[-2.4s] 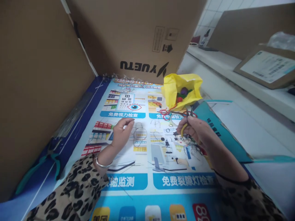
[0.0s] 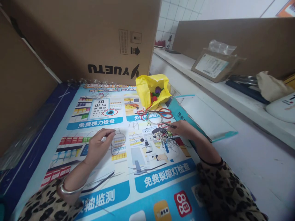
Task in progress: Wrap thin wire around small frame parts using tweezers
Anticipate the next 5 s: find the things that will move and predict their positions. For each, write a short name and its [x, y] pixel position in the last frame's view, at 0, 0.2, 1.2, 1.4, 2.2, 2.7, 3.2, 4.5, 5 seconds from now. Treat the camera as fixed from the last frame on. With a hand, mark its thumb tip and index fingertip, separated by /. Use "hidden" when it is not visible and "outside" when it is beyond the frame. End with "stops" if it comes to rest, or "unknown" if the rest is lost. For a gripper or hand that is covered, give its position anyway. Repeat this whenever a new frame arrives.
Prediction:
small yellow-handled pliers: [171, 126] [171, 126] [179, 127] [178, 137] [177, 130] [178, 130] [177, 128] [174, 133] [163, 131]
right hand: [168, 128]/[172, 132] [169, 128]/[172, 129] [179, 129]/[184, 130] [183, 136]/[184, 139] [184, 132]/[184, 134] [180, 131]/[185, 133] [178, 131]/[183, 132] [179, 136]/[180, 137] [169, 132]/[169, 133]

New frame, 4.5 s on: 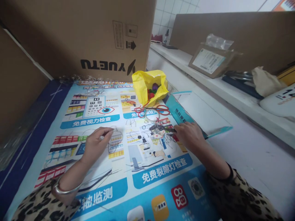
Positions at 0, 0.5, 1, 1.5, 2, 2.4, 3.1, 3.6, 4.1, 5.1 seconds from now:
small yellow-handled pliers: [171, 130] [161, 128] [166, 127] [173, 129] [174, 124] [173, 126] [167, 128] [166, 128] [170, 127] [133, 121]
right hand: [176, 132]/[177, 133] [166, 129]/[166, 130] [173, 128]/[173, 130] [172, 131]/[176, 132] [179, 125]/[180, 126] [176, 128]/[179, 129] [172, 129]/[172, 131] [172, 128]/[172, 130] [174, 129]/[176, 130] [126, 127]/[129, 130]

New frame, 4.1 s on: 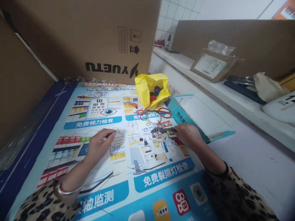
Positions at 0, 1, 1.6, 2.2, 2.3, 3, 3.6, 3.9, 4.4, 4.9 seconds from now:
small yellow-handled pliers: [172, 130] [135, 123] [128, 128] [130, 128] [129, 128] [139, 118] [134, 117] [137, 114] [138, 127] [134, 131]
short thin wire strand: hidden [123, 128] [118, 136] [118, 136] [118, 136] [108, 128] [108, 126] [106, 127] hidden hidden
left hand: [115, 135]/[116, 133] [112, 131]/[117, 130] [114, 136]/[118, 136] [119, 136]/[117, 137] [119, 136]/[118, 137] [103, 126]/[104, 128] [104, 127]/[105, 129] [103, 126]/[105, 128] [93, 129]/[97, 129] [86, 148]/[93, 145]
right hand: [176, 132]/[178, 133] [128, 129]/[132, 132] [119, 136]/[122, 138] [120, 135]/[123, 138] [120, 136]/[123, 139] [131, 124]/[134, 126] [131, 120]/[134, 123] [136, 117]/[137, 119] [139, 131]/[141, 130] [137, 134]/[138, 132]

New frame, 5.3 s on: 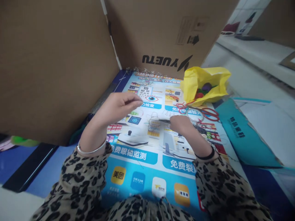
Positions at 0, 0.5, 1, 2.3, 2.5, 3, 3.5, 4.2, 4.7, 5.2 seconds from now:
small yellow-handled pliers: [167, 122] [170, 117] [177, 107] [182, 103] [177, 103] [168, 112] [177, 110] [173, 110] [163, 112] [160, 113]
short thin wire strand: hidden hidden [172, 109] [170, 105] [169, 100] [165, 104] [167, 101] [166, 110] hidden hidden
left hand: [141, 103]/[142, 104] [150, 78]/[151, 84] [172, 108]/[170, 110] [170, 101]/[168, 106] [165, 94]/[165, 99] [162, 92]/[162, 97] [166, 96]/[164, 100] [166, 107]/[163, 112] [152, 115]/[151, 115] [152, 112]/[152, 113]
right hand: [171, 125]/[171, 122] [172, 122]/[173, 123] [175, 111]/[175, 112] [171, 106]/[172, 111] [175, 104]/[170, 113] [169, 113]/[169, 123] [173, 112]/[177, 111] [167, 113]/[168, 115] [161, 113]/[163, 114] [161, 114]/[160, 114]

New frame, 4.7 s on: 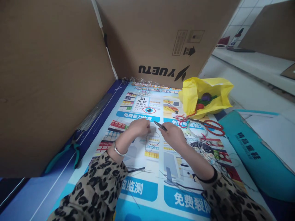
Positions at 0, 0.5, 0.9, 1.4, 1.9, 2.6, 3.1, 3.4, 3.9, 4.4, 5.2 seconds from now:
small yellow-handled pliers: [162, 127] [159, 128] [159, 129] [165, 126] [167, 125] [173, 122] [163, 129] stops
left hand: [150, 131]/[148, 130] [150, 127]/[150, 128] [149, 128]/[151, 129] [151, 126]/[152, 126] [153, 127]/[154, 129] [159, 119]/[158, 120] [160, 116]/[158, 117] [161, 118]/[159, 119] [159, 115]/[158, 118] [160, 117]/[159, 119] [159, 120]/[157, 121]
right hand: [160, 128]/[162, 130] [160, 129]/[159, 129] [161, 131]/[159, 130] [162, 127]/[162, 128] [164, 126]/[164, 127] [166, 124]/[165, 127] [159, 131]/[160, 140] [160, 130]/[161, 139] [161, 130]/[161, 139] [160, 130]/[162, 139] [160, 132]/[165, 139]

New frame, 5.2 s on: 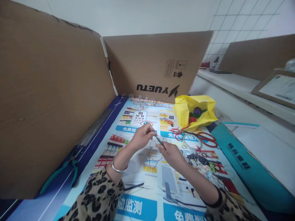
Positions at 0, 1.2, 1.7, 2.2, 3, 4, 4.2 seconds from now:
left hand: [155, 133]/[153, 134] [158, 131]/[156, 133] [158, 132]/[156, 134] [158, 133]/[158, 134] [157, 134]/[161, 132] [155, 136]/[159, 135] [155, 136]/[158, 136]
right hand: [157, 145]/[162, 152] [161, 140]/[160, 146] [160, 140]/[160, 146] [160, 140]/[160, 146] stops

